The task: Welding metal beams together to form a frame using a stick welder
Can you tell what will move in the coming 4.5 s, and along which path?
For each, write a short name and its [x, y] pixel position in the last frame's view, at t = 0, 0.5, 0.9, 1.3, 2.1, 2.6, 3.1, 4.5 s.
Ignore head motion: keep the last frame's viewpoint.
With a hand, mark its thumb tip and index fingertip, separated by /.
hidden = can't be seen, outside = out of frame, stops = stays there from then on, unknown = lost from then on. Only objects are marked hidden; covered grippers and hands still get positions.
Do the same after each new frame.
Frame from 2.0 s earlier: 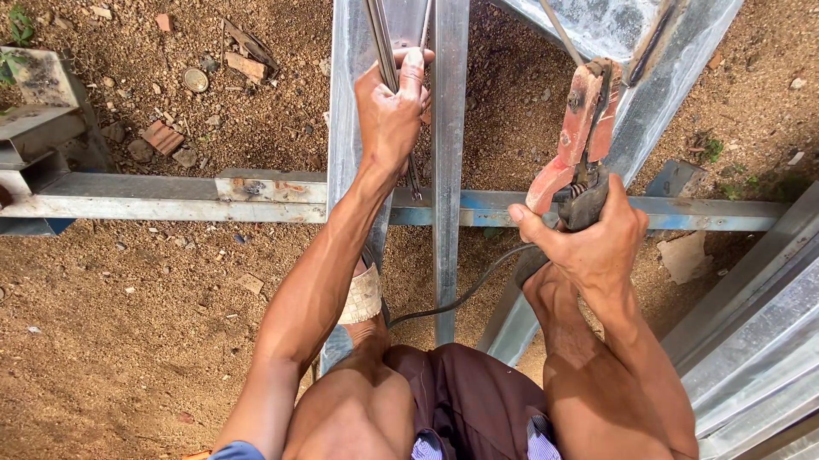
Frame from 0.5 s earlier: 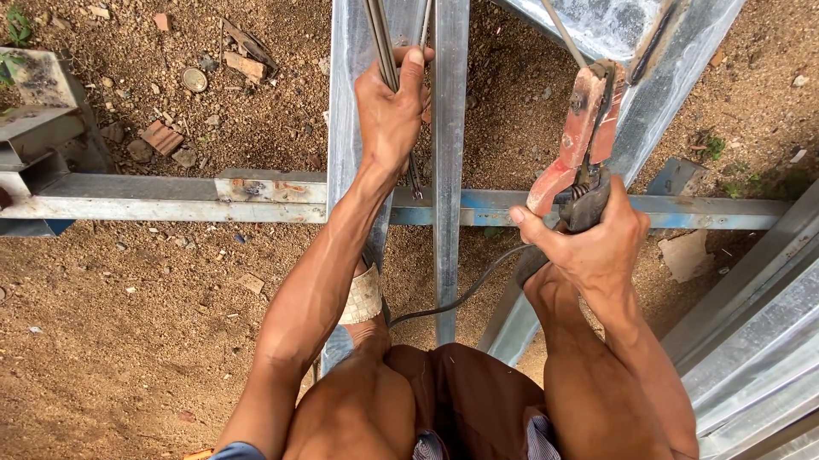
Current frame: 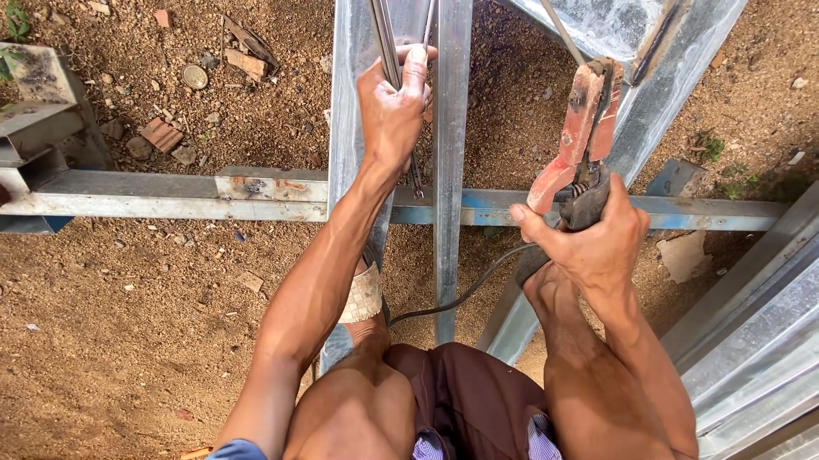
bundle of welding rods: [392, 73] [391, 72] [391, 72] [391, 72] [390, 77] [389, 77] [384, 78] [380, 93]
left hand: [424, 72]/[433, 54] [419, 53]/[429, 54] [420, 53]/[430, 55] [420, 54]/[430, 55] [419, 54]/[422, 71] [418, 53]/[421, 76] [421, 58]/[422, 74] [419, 81]/[418, 94]
right hand: [518, 209]/[592, 174] [520, 208]/[586, 191] [519, 210]/[591, 174] [524, 210]/[578, 191] [520, 203]/[585, 194] [520, 202]/[581, 186] [522, 198]/[595, 193] [517, 203]/[574, 187]

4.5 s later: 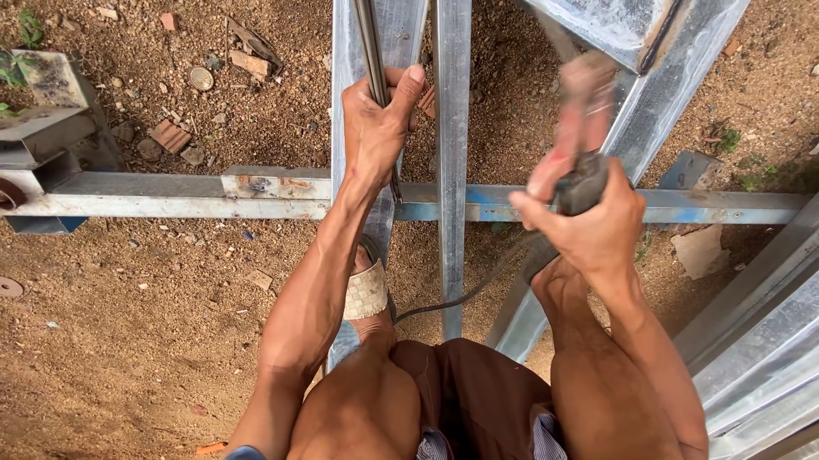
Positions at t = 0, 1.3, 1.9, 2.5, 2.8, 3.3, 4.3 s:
right hand: [519, 196]/[578, 179] [509, 198]/[582, 175] [510, 196]/[585, 181] [511, 196]/[589, 169] [509, 195]/[583, 174] [511, 195]/[591, 163] [511, 196]/[585, 180]

